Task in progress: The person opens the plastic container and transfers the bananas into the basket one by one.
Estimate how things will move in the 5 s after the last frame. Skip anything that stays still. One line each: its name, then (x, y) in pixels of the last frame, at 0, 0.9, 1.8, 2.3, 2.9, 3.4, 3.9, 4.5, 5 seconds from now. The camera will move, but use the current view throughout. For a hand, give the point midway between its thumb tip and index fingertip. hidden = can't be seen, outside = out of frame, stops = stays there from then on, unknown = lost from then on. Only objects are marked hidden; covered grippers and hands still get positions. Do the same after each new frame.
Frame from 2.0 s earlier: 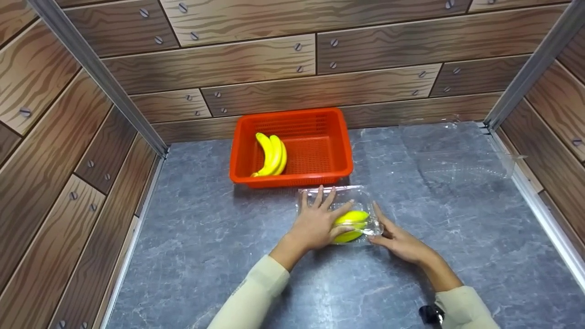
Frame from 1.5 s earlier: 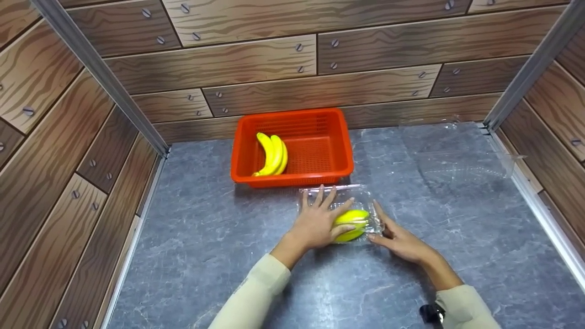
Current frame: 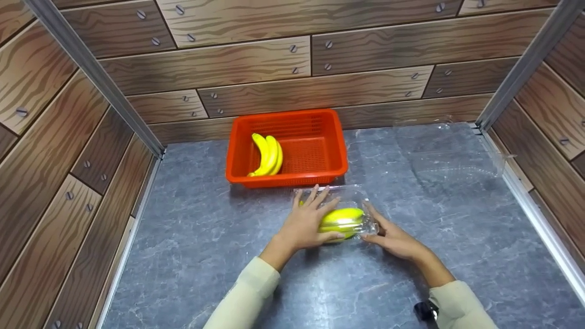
left hand: (349, 220) (335, 216) (334, 205) (333, 208) (327, 186) (311, 165) (309, 160) (308, 171) (335, 207)
right hand: (370, 221) (370, 220) (372, 220) (372, 221) (372, 220) (378, 223) (381, 226) unknown

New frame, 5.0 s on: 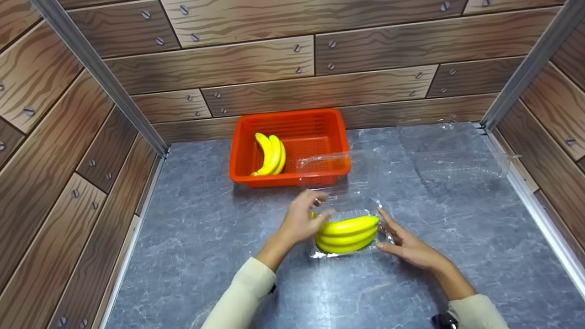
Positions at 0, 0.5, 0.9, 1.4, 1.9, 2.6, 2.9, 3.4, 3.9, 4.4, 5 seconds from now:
clear plastic clamshell container: (344, 208) (345, 208) (344, 208) (344, 207) (344, 207) (345, 207) (345, 203) (348, 204) (349, 207) (358, 208) (368, 207)
bunch of yellow bananas: (346, 235) (349, 233) (350, 231) (350, 231) (350, 232) (349, 231) (354, 226) (341, 206) (312, 186) (283, 165) (294, 134)
left hand: (337, 207) (358, 238) (357, 244) (357, 243) (357, 244) (360, 241) (364, 237) (348, 216) (320, 197) (294, 173) (301, 144)
right hand: (385, 227) (384, 227) (384, 227) (384, 228) (385, 228) (385, 227) (387, 228) (385, 227) (391, 229) (401, 230) (410, 230)

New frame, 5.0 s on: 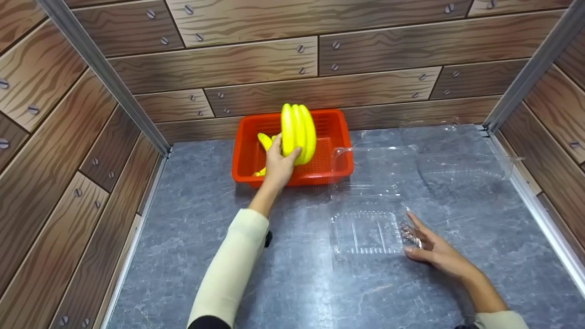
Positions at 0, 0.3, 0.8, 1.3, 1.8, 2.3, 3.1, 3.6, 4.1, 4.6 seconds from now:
clear plastic clamshell container: (370, 208) (368, 210) (368, 210) (367, 209) (367, 209) (367, 209) (367, 209) (372, 208) (387, 205) (392, 200)
bunch of yellow bananas: (298, 135) (308, 134) (316, 145) (322, 153) (320, 152) (316, 155) stops
left hand: (304, 145) (316, 143) (325, 151) (329, 162) (324, 154) (317, 169) (346, 223) (352, 223) (368, 220) (374, 213)
right hand: (413, 232) (413, 232) (413, 233) (413, 233) (413, 233) (412, 233) (413, 232) (416, 232) (431, 229) (439, 224)

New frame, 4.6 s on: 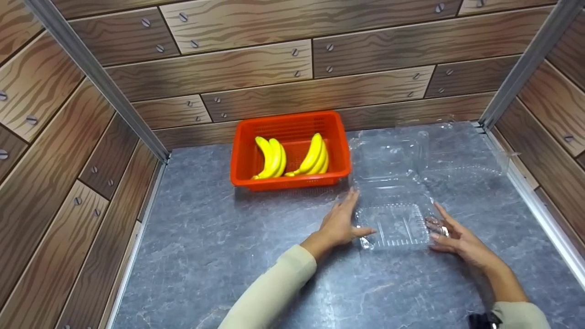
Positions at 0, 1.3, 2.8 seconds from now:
clear plastic clamshell container: (390, 199) (390, 178) (389, 166)
left hand: (373, 213) (371, 187) (366, 172)
right hand: (438, 222) (433, 195) (430, 181)

